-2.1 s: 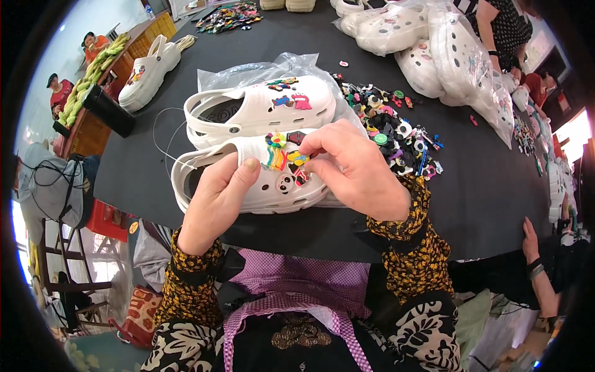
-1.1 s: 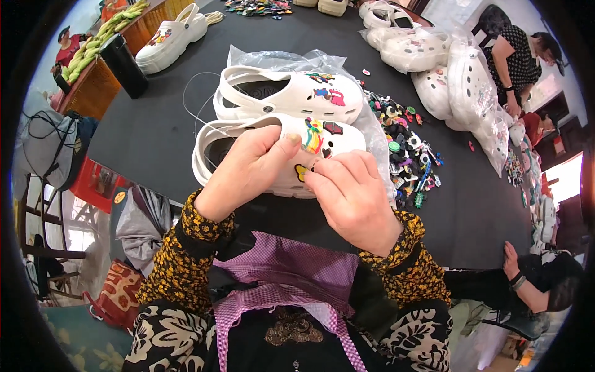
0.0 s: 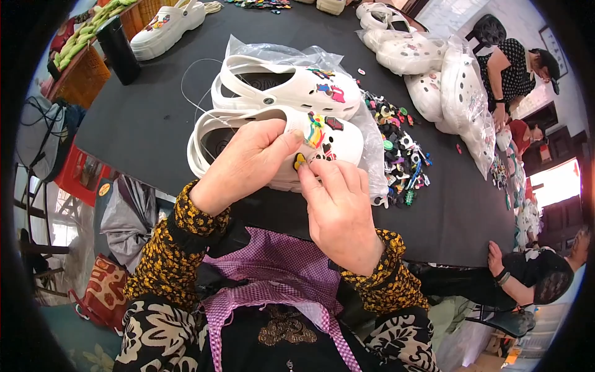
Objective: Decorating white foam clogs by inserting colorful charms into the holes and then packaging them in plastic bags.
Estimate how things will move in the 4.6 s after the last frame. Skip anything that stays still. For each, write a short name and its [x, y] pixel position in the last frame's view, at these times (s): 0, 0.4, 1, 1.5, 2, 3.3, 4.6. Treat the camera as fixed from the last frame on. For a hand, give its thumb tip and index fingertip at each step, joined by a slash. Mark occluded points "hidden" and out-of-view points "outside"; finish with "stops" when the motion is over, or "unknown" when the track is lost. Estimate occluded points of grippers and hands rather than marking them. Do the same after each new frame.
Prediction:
white clog with panda charm: [284, 153] [283, 149] [284, 147] [285, 156] [248, 134] [260, 146] [260, 146]
white clog with green charm: [288, 88] [288, 88] [288, 88] [288, 88] [288, 88] [300, 93] [299, 92]
yellow and blue charm: [299, 162] [294, 158] [298, 158] [288, 168] [235, 142] [237, 152] [237, 152]
blue figure charm: [324, 87] [324, 87] [324, 87] [324, 87] [324, 87] [321, 111] [321, 122]
pink cartoon charm: [337, 94] [337, 94] [337, 94] [337, 94] [337, 94] [335, 119] [335, 127]
rainbow charm: [315, 136] [312, 135] [312, 131] [309, 145] [263, 119] [261, 131] [261, 131]
yellow and green flower charm: [317, 120] [316, 118] [314, 117] [307, 129] [259, 105] hidden hidden
red and white round charm: hidden hidden [329, 155] [323, 172] [276, 150] [274, 156] [274, 156]
left hand: [302, 133]/[284, 150] [299, 135]/[280, 149] [291, 126]/[278, 142] [279, 137]/[269, 145] [229, 114]/[215, 120] [287, 103]/[260, 110] [289, 116]/[268, 123]
right hand: [310, 198]/[309, 166] [303, 192]/[303, 160] [338, 149]/[320, 134] [450, 91]/[438, 72] [450, 88]/[443, 72] [384, 121]/[381, 116] [397, 116]/[392, 111]

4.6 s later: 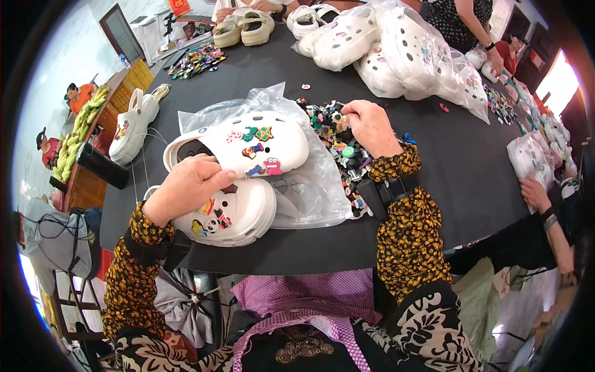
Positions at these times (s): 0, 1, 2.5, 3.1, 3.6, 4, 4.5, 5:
yellow and black charm: hidden hidden [349, 117] [302, 133] [296, 139] [335, 160] [329, 168] hidden
small cartoon figure charm: [253, 151] [251, 149] [249, 148] [253, 147] [258, 141] [256, 135] [257, 141] [249, 145]
blue figure charm: [255, 170] [255, 169] [252, 168] [252, 167] [256, 160] [254, 153] [253, 160] [254, 161]
pink cartoon charm: [272, 166] [272, 165] [270, 164] [270, 163] [273, 157] [273, 152] [272, 158] [273, 161]
left hand: [232, 176]/[224, 186] [231, 173]/[213, 185] [229, 171]/[208, 183] [234, 170]/[221, 180] [237, 162]/[225, 173] [235, 152]/[227, 162] [234, 157]/[226, 165] [233, 159]/[227, 164]
right hand: [352, 113]/[346, 110] [358, 136]/[353, 132] [354, 114]/[345, 111] [315, 126]/[301, 125] [309, 131]/[301, 131] [342, 151]/[336, 151] [319, 139]/[314, 135] [257, 153]/[244, 138]

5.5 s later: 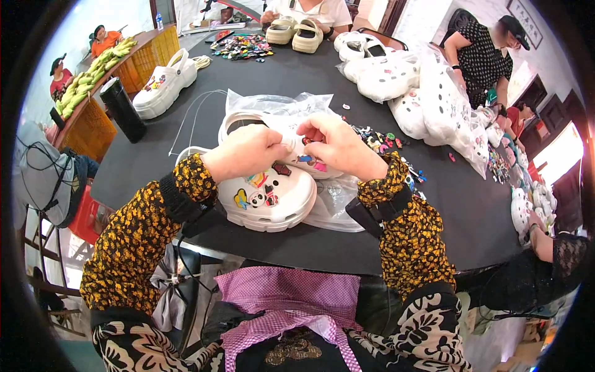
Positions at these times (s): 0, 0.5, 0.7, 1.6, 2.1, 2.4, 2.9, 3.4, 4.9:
left hand: [284, 149]/[273, 155] [284, 143]/[272, 148] [286, 142]/[272, 149] [285, 142]/[271, 148] [285, 144]/[272, 150] [287, 141]/[272, 148] [286, 143]/[270, 149] [286, 146]/[271, 153] [285, 167]/[275, 166]
right hand: [309, 147]/[302, 133] [311, 148]/[308, 138] [344, 149]/[341, 142] [306, 156]/[303, 143] [304, 158]/[302, 146] [337, 154]/[340, 148] [333, 160]/[331, 146] [317, 162]/[320, 152] [315, 137]/[309, 123]

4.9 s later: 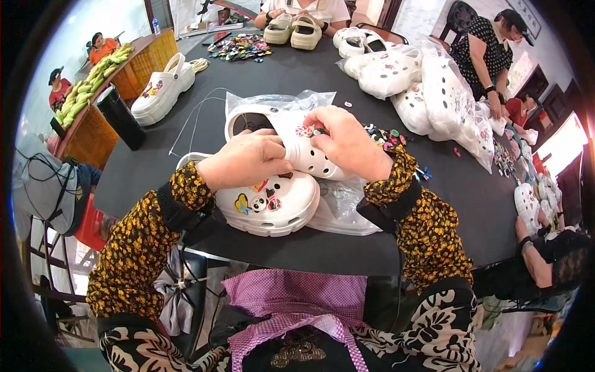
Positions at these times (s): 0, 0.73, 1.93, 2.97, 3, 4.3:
white clog with green charm: [293, 141] [296, 131] [319, 144] [317, 150] [316, 150] [323, 150]
green dinosaur charm: [319, 131] hidden [364, 142] [342, 129] [342, 130] [337, 132]
left hand: [288, 169]/[278, 169] [288, 159]/[283, 160] [317, 126]/[302, 131] [328, 129]/[317, 141] [328, 129]/[317, 141] [329, 129]/[324, 139]
right hand: [318, 137]/[312, 123] [305, 162]/[301, 151] [369, 145]/[364, 136] [354, 137]/[355, 131] [352, 137]/[353, 130] [341, 162]/[343, 153]

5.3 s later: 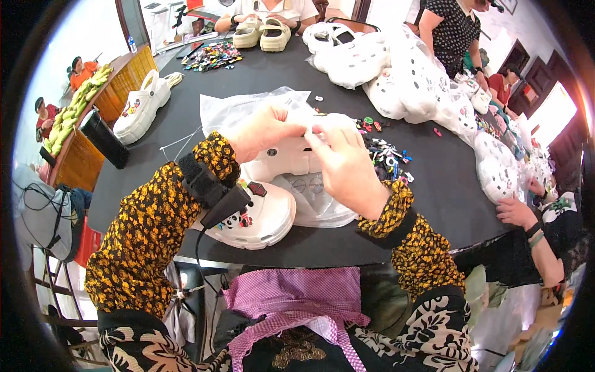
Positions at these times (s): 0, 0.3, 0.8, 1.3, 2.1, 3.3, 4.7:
white clog with panda charm: [251, 216] [251, 216] [251, 216] [251, 216] [251, 216] [227, 206] [227, 206]
yellow and blue charm: hidden hidden hidden hidden [219, 218] [230, 220] [231, 215]
rainbow charm: hidden hidden hidden hidden [234, 197] [243, 198] [246, 193]
left hand: [305, 129]/[304, 134] [303, 130]/[306, 134] [303, 137]/[299, 147] [303, 135]/[294, 148] [257, 113]/[248, 122] [226, 207]/[223, 207] [231, 199]/[217, 207]
right hand: [321, 161]/[313, 130] [322, 164]/[311, 137] [316, 165]/[311, 138] [317, 165]/[307, 136] [333, 166]/[315, 139] [276, 190]/[253, 167] [355, 118]/[355, 114]

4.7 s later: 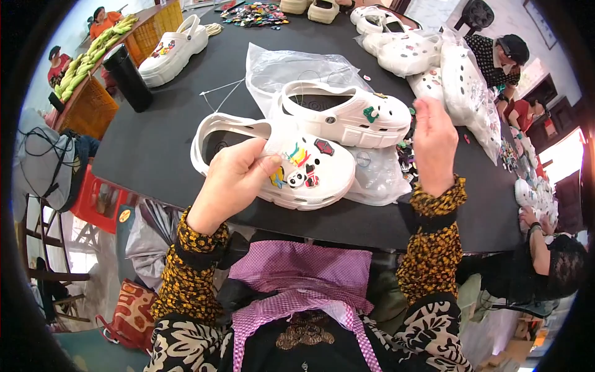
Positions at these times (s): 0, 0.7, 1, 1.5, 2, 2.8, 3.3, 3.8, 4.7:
left hand: [278, 159]/[258, 166] [275, 155]/[267, 164] [275, 156]/[268, 163] [275, 155]/[275, 159] [272, 154]/[272, 157] [275, 154]/[275, 155] [275, 155]/[277, 155] [272, 152]/[267, 157] [271, 157]/[271, 158]
right hand: [419, 107]/[417, 104] [292, 161]/[293, 139] [288, 149]/[293, 140] [295, 166]/[291, 154] [394, 149]/[395, 144] [306, 193]/[301, 164] [307, 201]/[305, 185] [417, 154]/[416, 144] [295, 190]/[291, 178]

